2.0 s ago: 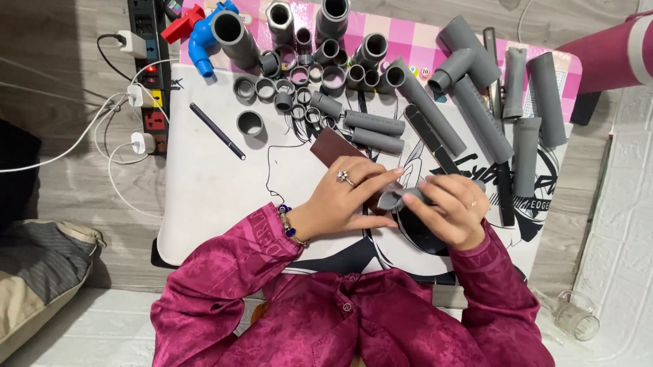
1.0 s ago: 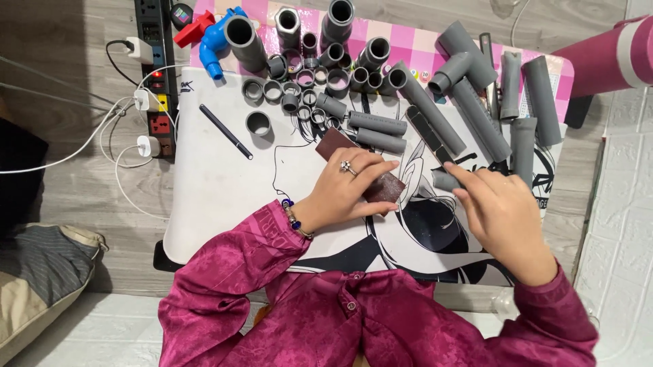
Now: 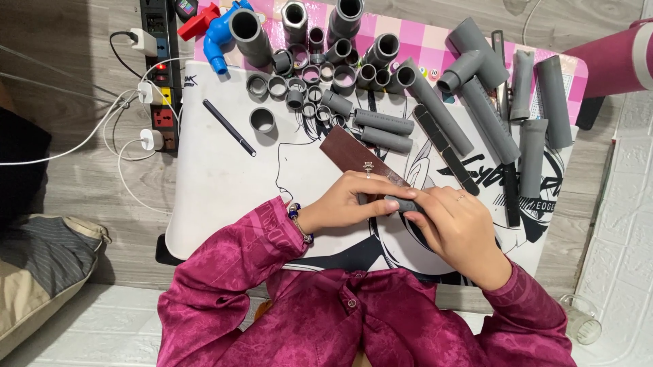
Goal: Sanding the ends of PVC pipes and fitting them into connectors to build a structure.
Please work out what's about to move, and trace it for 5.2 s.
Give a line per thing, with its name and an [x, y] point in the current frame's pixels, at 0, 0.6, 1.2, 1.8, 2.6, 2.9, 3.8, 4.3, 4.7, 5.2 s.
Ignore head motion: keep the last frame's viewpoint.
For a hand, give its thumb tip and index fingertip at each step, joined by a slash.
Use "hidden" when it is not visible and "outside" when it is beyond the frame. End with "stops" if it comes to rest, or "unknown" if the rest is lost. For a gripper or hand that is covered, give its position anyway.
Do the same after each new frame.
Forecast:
gray PVC pipe with an angled cut end: [432, 211] [435, 216] [432, 223] [431, 221] [446, 197] [447, 184] [444, 216] [433, 206] [437, 222] [438, 210]
left hand: [398, 204]/[413, 193] [392, 211]/[413, 189] [387, 194]/[411, 200] [385, 205]/[414, 196] [391, 181]/[398, 179] [383, 202]/[377, 173] stops
right hand: [408, 210]/[409, 187] [412, 213]/[415, 192] [409, 219]/[412, 198] [407, 215]/[416, 196] [428, 196]/[426, 185] [423, 184]/[407, 178] [422, 202]/[408, 187] [408, 194]/[407, 176] [413, 200]/[406, 183] [402, 202]/[410, 185]

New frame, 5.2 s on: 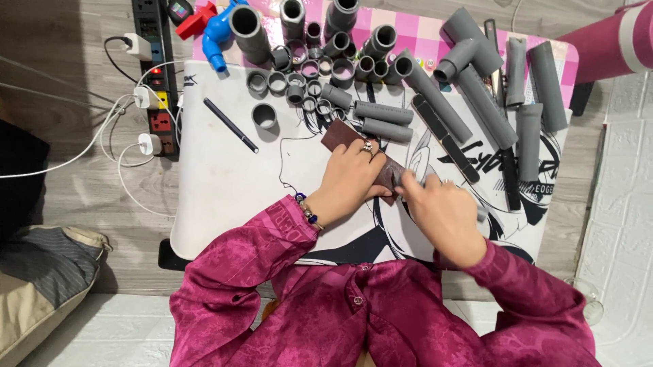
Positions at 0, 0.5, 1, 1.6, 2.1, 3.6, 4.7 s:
gray PVC pipe with an angled cut end: [441, 197] [442, 208] [441, 188] [453, 182] [453, 156] [444, 149] [448, 154]
right hand: [405, 191]/[412, 174] [404, 192]/[413, 174] [404, 185]/[410, 171] [410, 188]/[418, 173] [411, 171]/[410, 167] [406, 168]/[400, 165] [408, 164]/[404, 159]

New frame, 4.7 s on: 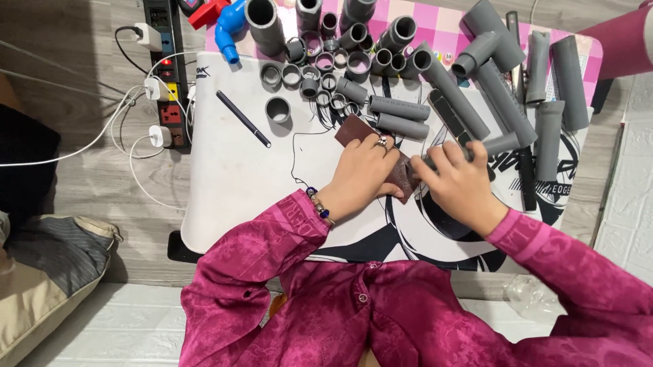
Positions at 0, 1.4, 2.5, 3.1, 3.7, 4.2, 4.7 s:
gray PVC pipe with an angled cut end: [463, 155] [469, 161] [479, 175] [455, 156] [464, 176] [472, 177] [518, 185]
left hand: [400, 195]/[393, 158] [401, 197]/[393, 159] [401, 195]/[393, 157] [401, 196]/[391, 161] [400, 197]/[391, 155] [400, 198]/[394, 152] [401, 200]/[398, 141]
right hand: [421, 164]/[417, 158] [429, 165]/[425, 167] [425, 173]/[427, 169] [407, 163]/[412, 158] [413, 172]/[419, 164] [416, 176]/[421, 168] [454, 184]/[463, 170]

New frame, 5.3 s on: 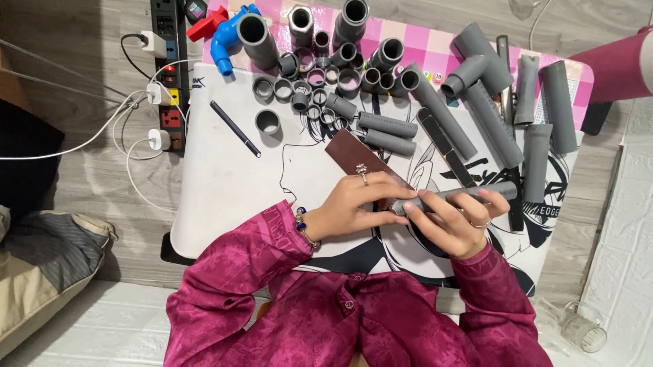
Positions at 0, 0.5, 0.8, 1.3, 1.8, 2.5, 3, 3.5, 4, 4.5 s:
gray PVC pipe with an angled cut end: [455, 199] [448, 190] [442, 188] [451, 169] [431, 192] [433, 186] [432, 189] [430, 212] [425, 214] [428, 189]
left hand: [406, 219]/[414, 193] [394, 198]/[402, 183] [389, 190]/[387, 184] [355, 144]/[362, 136] [396, 191]/[402, 164] [374, 173]/[366, 163] [375, 168]/[383, 130] [386, 224]/[400, 209] [383, 197]/[390, 211] [373, 155]/[364, 144]
right hand: [410, 194]/[406, 204] [417, 195]/[429, 169] [415, 187]/[430, 166] [433, 159]/[439, 144] [410, 190]/[418, 168] [413, 183]/[423, 162] [409, 190]/[415, 167] [404, 214]/[407, 196] [401, 215]/[404, 197] [411, 187]/[416, 168]

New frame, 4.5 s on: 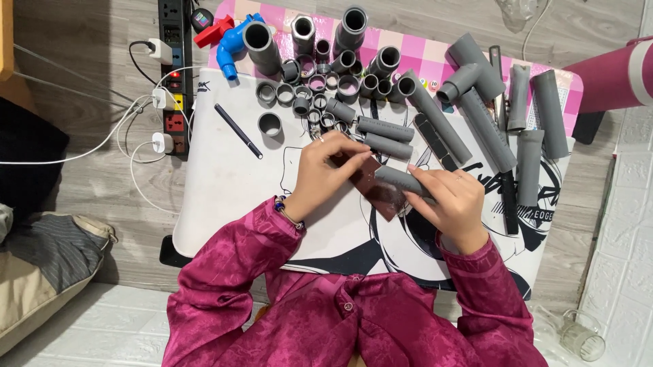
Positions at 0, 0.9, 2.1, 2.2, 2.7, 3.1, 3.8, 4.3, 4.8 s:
gray PVC pipe with an angled cut end: [423, 188] [423, 185] [418, 173] [418, 173] [418, 173] [418, 173] [461, 177] [473, 166] [440, 189]
left hand: [370, 154]/[361, 143] [375, 173]/[382, 151] [339, 135]/[338, 101] [383, 117]/[403, 101] [547, 113]/[590, 25] [344, 168]/[350, 134] [342, 171]/[381, 131] [333, 192]/[371, 157] [385, 207]/[397, 156]
right hand: [407, 186]/[411, 167] [407, 182]/[412, 163] [468, 160]/[479, 176] [429, 173]/[412, 159] outside [465, 159]/[466, 120] [477, 187]/[496, 175] [493, 165]/[501, 161] [437, 224]/[454, 226]

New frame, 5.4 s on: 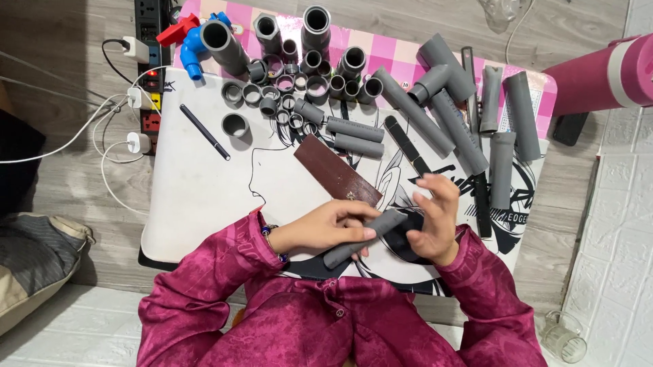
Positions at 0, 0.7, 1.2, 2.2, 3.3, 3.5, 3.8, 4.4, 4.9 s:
gray PVC pipe with an angled cut end: [363, 239] [362, 243] [362, 243] [365, 243] [365, 243] [365, 243] [364, 247] [329, 224] [318, 215]
left hand: [369, 234]/[384, 219] [367, 238]/[382, 228] [367, 235]/[381, 226] [367, 232]/[379, 224] [367, 233]/[379, 224] [366, 234]/[378, 225] [366, 238]/[379, 228] [331, 222]/[343, 153] [311, 208]/[325, 143]
right hand: [404, 236]/[409, 197] [393, 228]/[393, 213] [390, 222]/[394, 207] [387, 215]/[400, 203] [387, 219]/[390, 199] [388, 219]/[390, 201] [387, 227]/[385, 207] [582, 192]/[566, 190] [528, 164]/[536, 146]

